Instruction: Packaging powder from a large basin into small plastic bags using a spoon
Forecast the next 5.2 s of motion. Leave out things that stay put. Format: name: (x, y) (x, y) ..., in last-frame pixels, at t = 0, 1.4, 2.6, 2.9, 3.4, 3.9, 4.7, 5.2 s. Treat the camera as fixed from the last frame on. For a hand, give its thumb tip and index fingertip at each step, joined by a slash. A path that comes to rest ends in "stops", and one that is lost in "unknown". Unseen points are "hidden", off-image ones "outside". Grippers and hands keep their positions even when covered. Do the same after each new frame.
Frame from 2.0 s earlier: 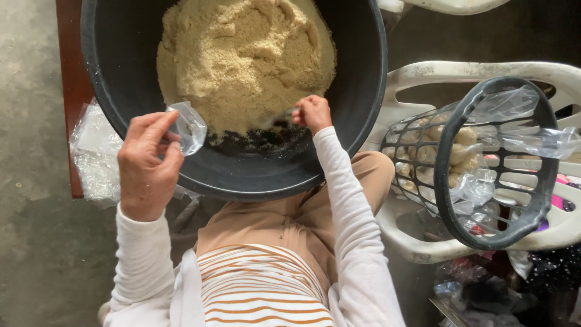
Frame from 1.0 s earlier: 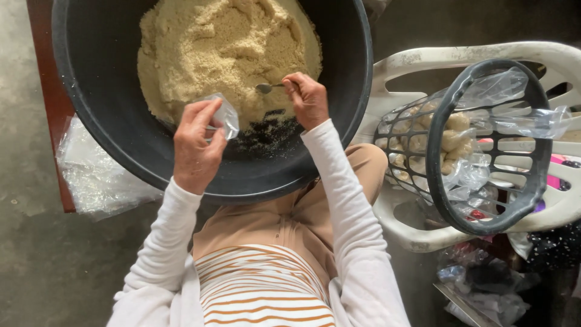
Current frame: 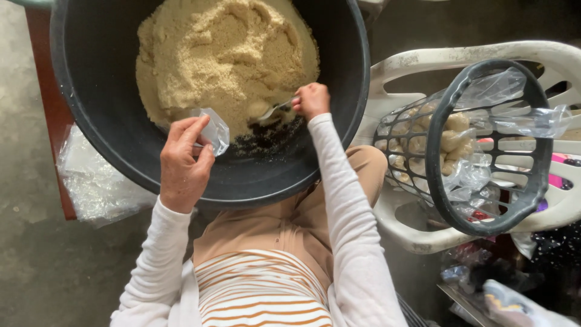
metal spoon: (276, 109) (239, 121) (261, 137) (252, 118) (265, 105) (295, 101) (302, 90) (289, 108)
small clear plastic bag: (213, 131) (197, 124) (108, 86) (134, 105) (146, 114) (153, 115) (157, 113) (159, 114)
left hand: (208, 146)/(206, 115) (220, 140)/(223, 111) (83, 91)/(90, 62) (114, 118)/(111, 94) (129, 137)/(128, 115) (130, 140)/(134, 118) (137, 138)/(138, 119) (148, 136)/(148, 119)
right hand: (298, 93)/(297, 94) (252, 101)/(248, 109) (280, 117)/(277, 120) (278, 101)/(275, 102) (296, 86)/(294, 89) (322, 87)/(315, 90) (320, 80)/(316, 83) (313, 92)/(308, 96)

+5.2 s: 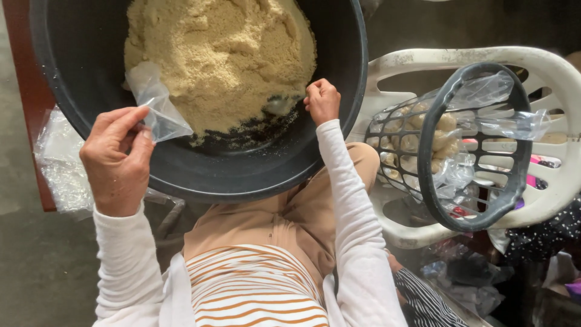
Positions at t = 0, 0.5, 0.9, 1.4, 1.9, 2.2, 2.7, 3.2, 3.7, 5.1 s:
metal spoon: (287, 104) (260, 127) (257, 121) (244, 85) (276, 99) (262, 92) (238, 109) (256, 101) (260, 97) (275, 99)
small clear plastic bag: (158, 104) (162, 105) (161, 106) (161, 104) (165, 106) (164, 105) (167, 108) (182, 98) (178, 90) (99, 56)
left hand: (145, 127)/(146, 108) (164, 130)/(161, 104) (160, 133)/(159, 106) (161, 131)/(157, 103) (165, 133)/(165, 106) (162, 135)/(160, 106) (164, 137)/(161, 109) (191, 123)/(200, 103) (193, 115)/(205, 97) (48, 53)/(19, 4)
right hand: (311, 88)/(307, 92) (283, 104)/(278, 106) (285, 98)/(282, 100) (265, 88)/(256, 87) (292, 83)/(292, 88) (284, 81)/(280, 86) (267, 94)/(267, 96) (265, 92)/(261, 93) (291, 85)/(285, 87) (300, 82)/(296, 85)

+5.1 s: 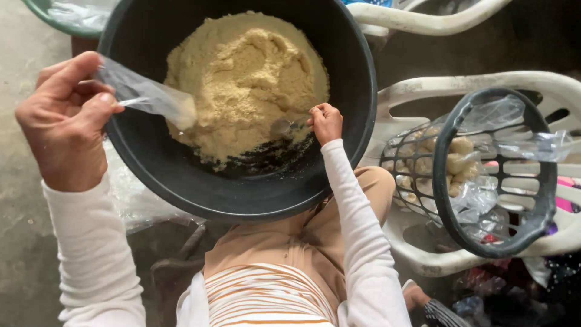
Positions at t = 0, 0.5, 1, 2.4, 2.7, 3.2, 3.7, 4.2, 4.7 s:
metal spoon: (290, 126) (323, 102) (322, 89) (320, 109) (294, 115) (265, 155) (256, 127) (259, 135) (282, 139)
small clear plastic bag: (150, 94) (221, 95) (222, 109) (213, 111) (209, 105) (203, 115) (196, 122) (204, 127) (203, 117)
left hand: (114, 93)/(98, 59) (208, 101)/(207, 74) (214, 131)/(216, 112) (218, 134)/(225, 120) (223, 127)/(237, 112) (199, 141)/(208, 136) (193, 141)/(204, 124) (202, 143)/(213, 131) (218, 130)/(226, 117)
right hand: (313, 110)/(310, 113) (340, 94)/(337, 97) (336, 89)/(333, 89) (345, 94)/(340, 99) (303, 103)/(298, 107) (276, 138)/(273, 139) (274, 126)/(269, 127) (278, 130)/(273, 131) (315, 135)/(309, 133)

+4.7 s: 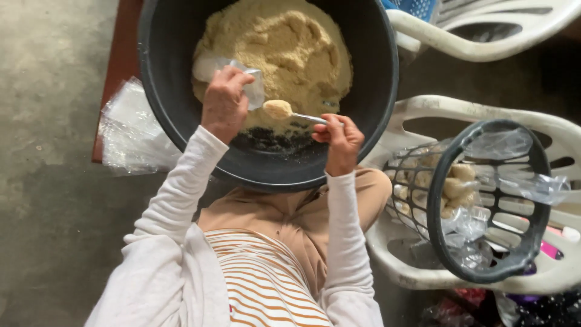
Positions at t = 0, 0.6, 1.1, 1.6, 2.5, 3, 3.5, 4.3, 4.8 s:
metal spoon: (299, 115) (258, 88) (272, 77) (288, 134) (260, 116) (254, 125) (290, 127) (290, 118) (298, 103)
small clear plastic bag: (231, 76) (200, 67) (184, 38) (191, 38) (180, 52) (182, 53) (183, 38) (205, 72) (230, 84)
left hand: (242, 92)/(253, 82) (228, 99)/(238, 71) (161, 32)/(178, 0) (170, 39)/(177, 10) (164, 55)/(161, 20) (161, 58)/(156, 21) (172, 45)/(167, 9) (193, 80)/(194, 52) (218, 82)/(228, 63)
right hand: (330, 118)/(325, 116) (268, 80)/(264, 83) (303, 99)/(299, 90) (312, 126)/(308, 127) (286, 111)/(284, 111) (268, 111)/(266, 112) (310, 114)/(305, 115) (304, 106)/(300, 108) (331, 96)/(325, 98)

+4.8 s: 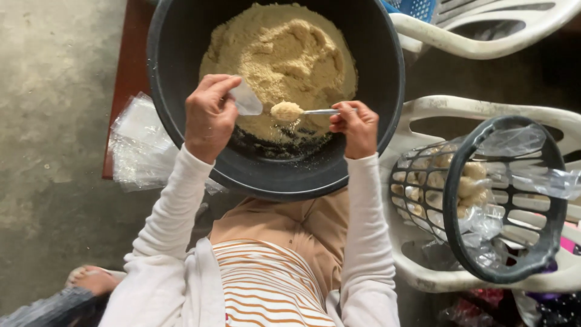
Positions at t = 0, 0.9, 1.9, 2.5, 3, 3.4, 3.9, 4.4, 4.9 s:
metal spoon: (308, 112) (241, 70) hidden (288, 83) stops
small clear plastic bag: (243, 98) (221, 78) (282, 113) (305, 133) (306, 126) (325, 135) (359, 193) (386, 225) (515, 189)
left hand: (231, 96)/(241, 78) (210, 89)/(212, 58) (224, 98)/(209, 50) (249, 148)/(238, 105) (308, 151)/(307, 163) (316, 197)/(324, 191) (329, 213)/(305, 208) (350, 230)/(376, 203) (327, 197)/(337, 174)
right hand: (341, 104)/(336, 107) (268, 80)/(263, 77) (274, 106)/(281, 107) (302, 128)/(312, 144) (293, 133)/(295, 134) (310, 159)/(300, 165) (480, 196)/(505, 183) (390, 225)/(393, 230) (524, 195)/(518, 199)

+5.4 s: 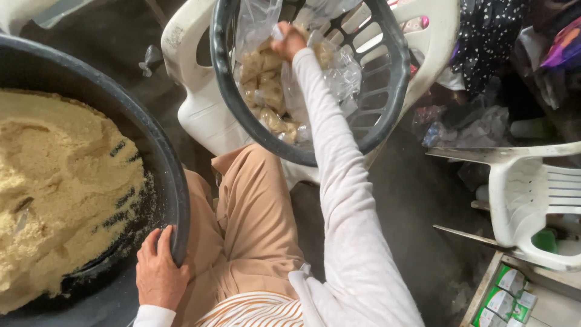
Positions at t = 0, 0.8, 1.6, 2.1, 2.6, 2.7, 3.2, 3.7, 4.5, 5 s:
small clear plastic bag: (289, 38) (304, 51) (288, 53) (294, 42) (293, 41) (293, 41) (293, 41) hidden hidden hidden
left hand: (186, 257)/(169, 228) (185, 262)/(170, 230) (186, 261)/(170, 232) (186, 259)/(168, 230) (186, 258)/(169, 229) (187, 257)/(169, 229) (186, 258)/(169, 230) (187, 267)/(171, 234) outside outside
right hand: (275, 44)/(274, 31) (287, 26)/(284, 18) (259, 71)/(269, 47) (268, 67)/(284, 32) (237, 57)/(235, 52) (247, 54)/(237, 60) (244, 109)/(244, 92) (279, 94)/(267, 76) (133, 251)/(126, 253) (124, 246)/(121, 244)

